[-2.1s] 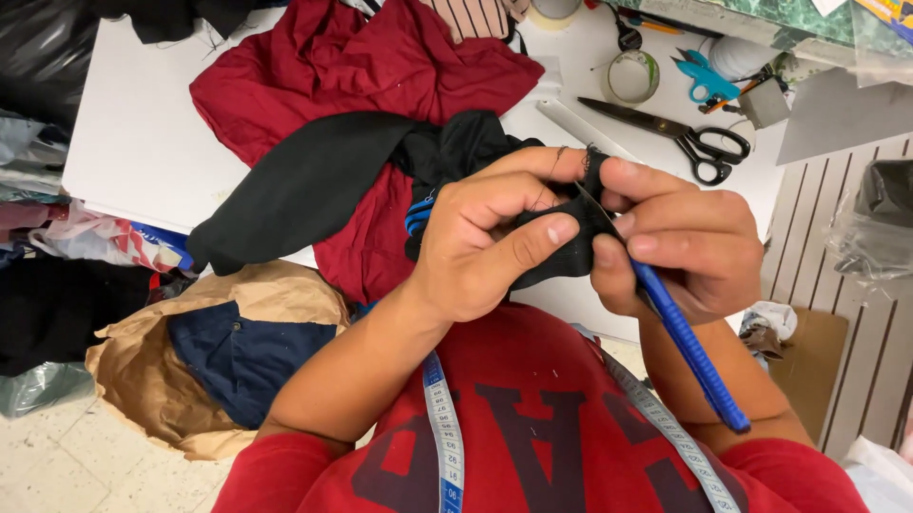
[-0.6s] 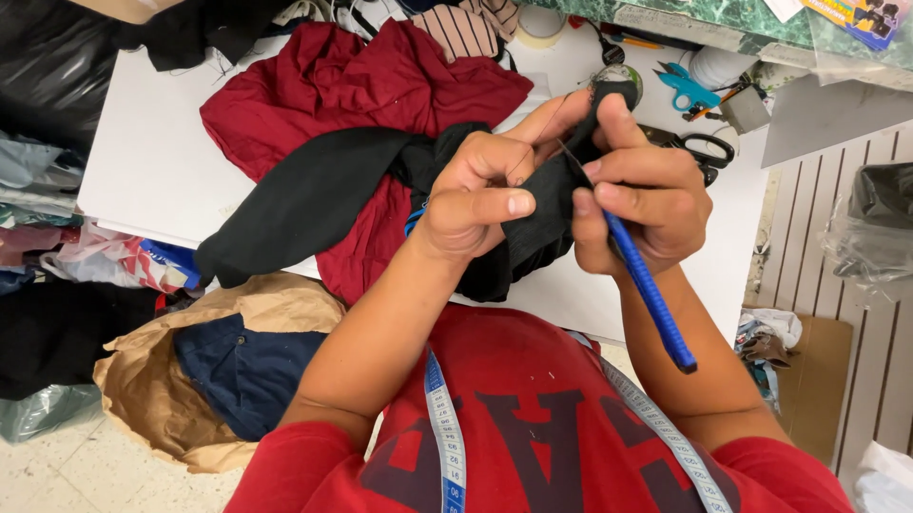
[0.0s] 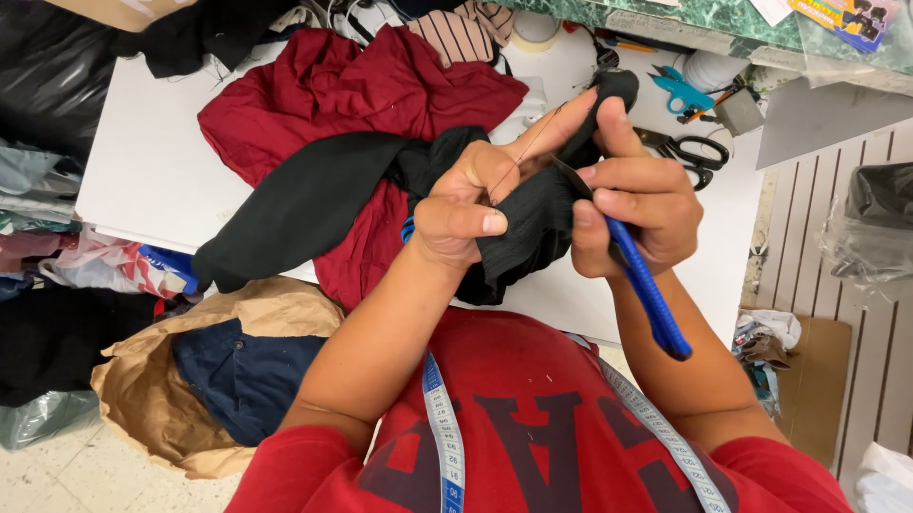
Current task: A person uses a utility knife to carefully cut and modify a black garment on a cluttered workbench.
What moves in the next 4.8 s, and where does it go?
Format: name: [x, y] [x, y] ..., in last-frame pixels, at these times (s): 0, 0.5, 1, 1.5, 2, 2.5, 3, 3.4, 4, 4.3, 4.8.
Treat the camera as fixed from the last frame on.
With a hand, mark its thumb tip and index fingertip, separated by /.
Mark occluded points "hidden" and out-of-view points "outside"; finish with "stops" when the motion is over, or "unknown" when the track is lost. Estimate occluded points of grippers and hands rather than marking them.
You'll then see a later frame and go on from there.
blue utility knife: [635, 271] [692, 212] [603, 193] [652, 194] [653, 271] [641, 262] [673, 282] [635, 284] [642, 305] [669, 314] [637, 233]
left hand: [503, 224]/[495, 231] [497, 229]/[481, 226] [522, 169]/[503, 182] [542, 189]/[529, 199] [542, 154]/[538, 176] [555, 167]/[548, 192] [529, 215]/[521, 230] [524, 228]/[519, 237] [508, 267]/[508, 266] [497, 272]/[503, 274] [521, 222]/[519, 211]
right hand: [589, 209]/[606, 201] [630, 145]/[657, 130] [519, 122]/[557, 130] [539, 114]/[590, 112] [582, 187]/[579, 169] [581, 179]/[599, 182] [604, 214]/[622, 214] [572, 217]/[598, 218] [578, 241]/[599, 239] [594, 250]/[607, 242] [547, 166]/[587, 172]

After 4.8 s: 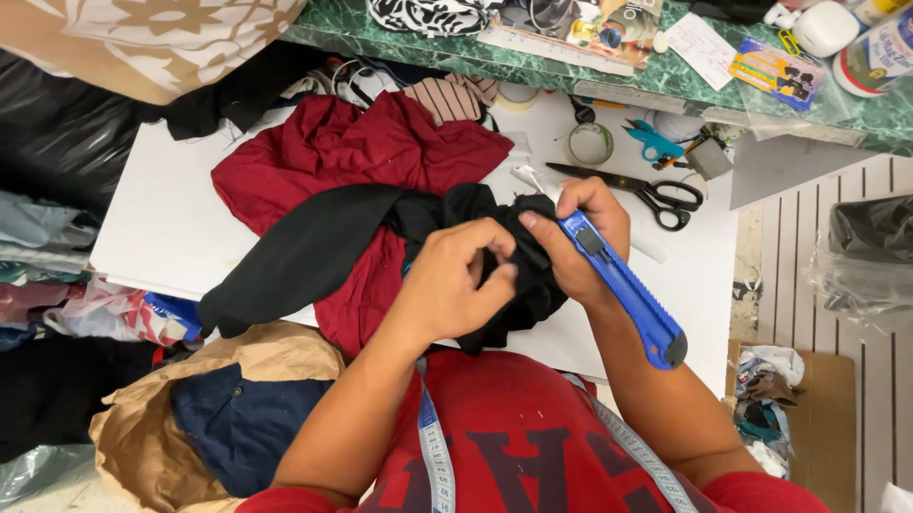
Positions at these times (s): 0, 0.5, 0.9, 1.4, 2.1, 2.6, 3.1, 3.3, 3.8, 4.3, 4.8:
blue utility knife: [613, 274] [624, 288] [621, 298] [693, 338] [535, 292] [621, 322] [706, 284] [705, 289] [663, 322] [657, 398] [674, 409]
black garment with blue stripes: [408, 232] [407, 236] [408, 235] [408, 234] [385, 221] [338, 211] [398, 255] [402, 257] [400, 254] [408, 245] [404, 248]
left hand: [505, 266]/[502, 256] [530, 248]/[525, 251] [525, 259]/[523, 268] [538, 264]/[526, 282] [295, 109]/[312, 90] [493, 169]/[499, 177] [538, 271]/[524, 283] [552, 291]/[534, 308] [554, 288]/[536, 327] [562, 304]/[548, 324] [555, 322]/[547, 339]
right hand: [528, 215]/[564, 219] [537, 214]/[577, 226] [545, 217]/[587, 236] [610, 270]/[618, 252] [468, 308]/[478, 276] [543, 313]/[552, 296] [584, 267]/[611, 248] [583, 263]/[625, 252] [578, 261]/[590, 244] [591, 337]/[620, 326] [611, 348]/[626, 343]

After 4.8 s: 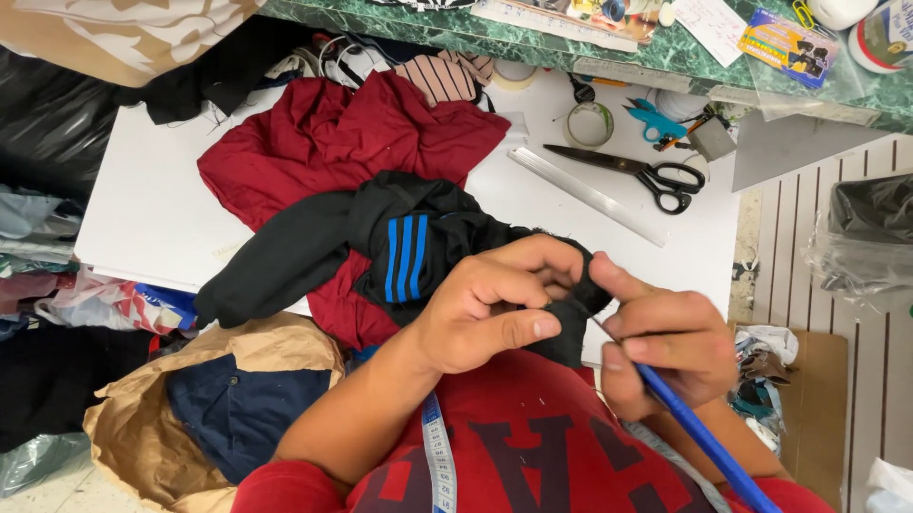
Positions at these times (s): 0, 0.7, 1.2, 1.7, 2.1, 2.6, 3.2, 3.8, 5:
blue utility knife: [679, 410] [702, 422] [673, 422] [639, 288] [656, 285] [613, 279] [677, 396] [710, 418] [712, 398]
left hand: [556, 321]/[547, 337] [533, 345]/[539, 355] [510, 354]/[528, 359] [489, 280]/[494, 286] [518, 276]/[506, 282] [561, 304]/[532, 301] [540, 320]/[529, 331] [521, 385]/[521, 376] [463, 387]/[458, 370]
right hand: [614, 346]/[630, 342] [627, 346]/[646, 346] [617, 350]/[631, 352] [558, 242]/[581, 236] [546, 234]/[581, 231] [523, 219]/[539, 212] [600, 327]/[635, 324] [633, 369]/[660, 369] [721, 356]/[709, 325]

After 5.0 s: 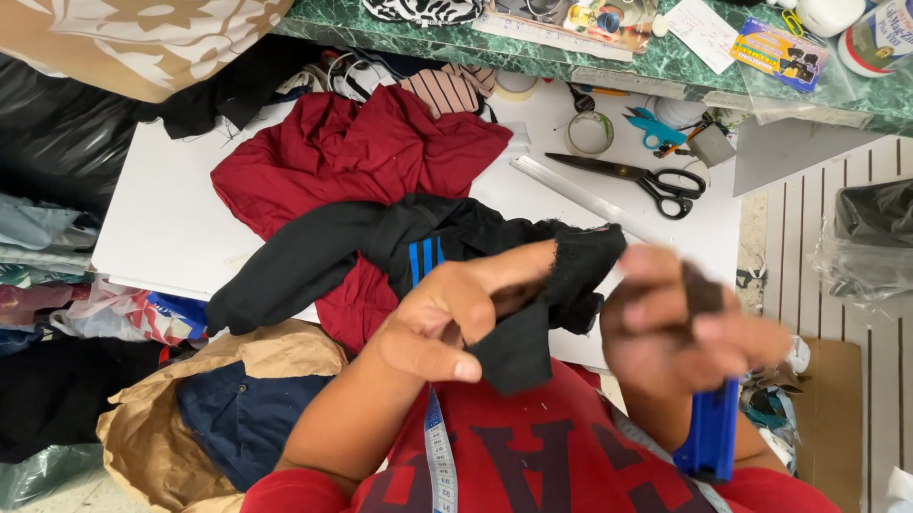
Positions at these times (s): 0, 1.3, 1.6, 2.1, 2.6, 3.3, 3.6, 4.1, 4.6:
blue utility knife: [709, 388] [608, 289] [716, 410] [646, 384] [678, 390] [702, 366] [620, 288] [630, 283] [685, 360]
black garment with blue stripes: [408, 254] [395, 248] [394, 250] [400, 249] [400, 252] [408, 250] [441, 267] [402, 253] [391, 251]
left hand: [466, 376]/[461, 363] [558, 293]/[533, 305] [533, 281]/[542, 295] [541, 302]/[537, 316] [505, 369]/[506, 375] [497, 368]/[490, 358] [460, 239]/[459, 238] [527, 270]/[514, 279] [549, 273]/[538, 282]
right hand: [717, 347]/[704, 317] [526, 225]/[573, 220] [636, 337]/[603, 319] [583, 330]/[609, 324] [620, 349]/[645, 340] [695, 335]/[703, 307] [532, 237]/[560, 235] [562, 211]/[589, 225] [602, 300]/[585, 283]

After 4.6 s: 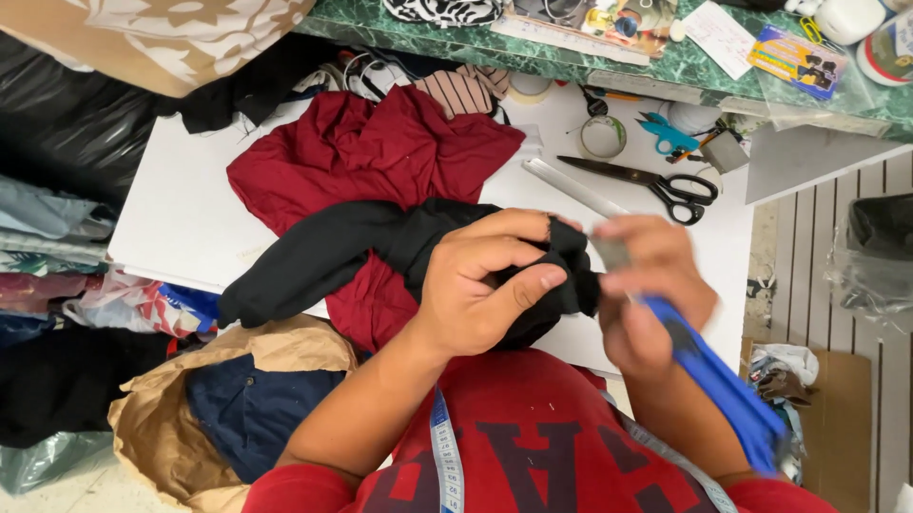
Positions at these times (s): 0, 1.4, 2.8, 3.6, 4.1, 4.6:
blue utility knife: [699, 363] [665, 397] [642, 290] [652, 293] [743, 389] [652, 371]
left hand: [564, 274]/[553, 283] [509, 354]/[510, 354] [506, 288]/[482, 286] [542, 286]/[520, 309] [553, 256]/[551, 276] [544, 270]/[542, 288]
right hand: [616, 303]/[598, 285] [602, 338]/[624, 337] [565, 241]/[600, 221] [554, 237]/[610, 227] [650, 302]/[625, 289] [577, 295]/[610, 293]

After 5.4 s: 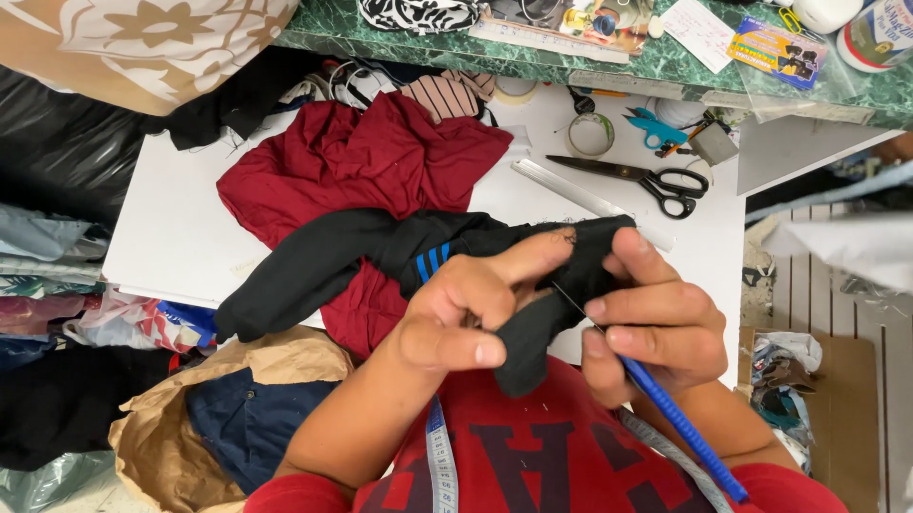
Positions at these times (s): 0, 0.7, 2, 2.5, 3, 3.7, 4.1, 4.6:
blue utility knife: [656, 396] [646, 406] [658, 263] [661, 297] [654, 366] [666, 389] [654, 382] [670, 387]
black garment with blue stripes: [408, 256] [414, 259] [402, 253] [389, 255] [413, 249] stops
left hand: [495, 350]/[483, 352] [477, 370]/[489, 385] [512, 283]/[488, 299] [538, 263]/[542, 282] [548, 270]/[544, 295] [530, 305]/[524, 326] [524, 315]/[520, 331] [499, 343]/[502, 357]
right hand: [600, 338]/[618, 334] [598, 357]/[604, 345] [556, 209]/[600, 202] [580, 220]/[573, 209] [594, 305]/[627, 299] [601, 334]/[624, 332] [589, 323]/[617, 321] [610, 339]/[635, 333]

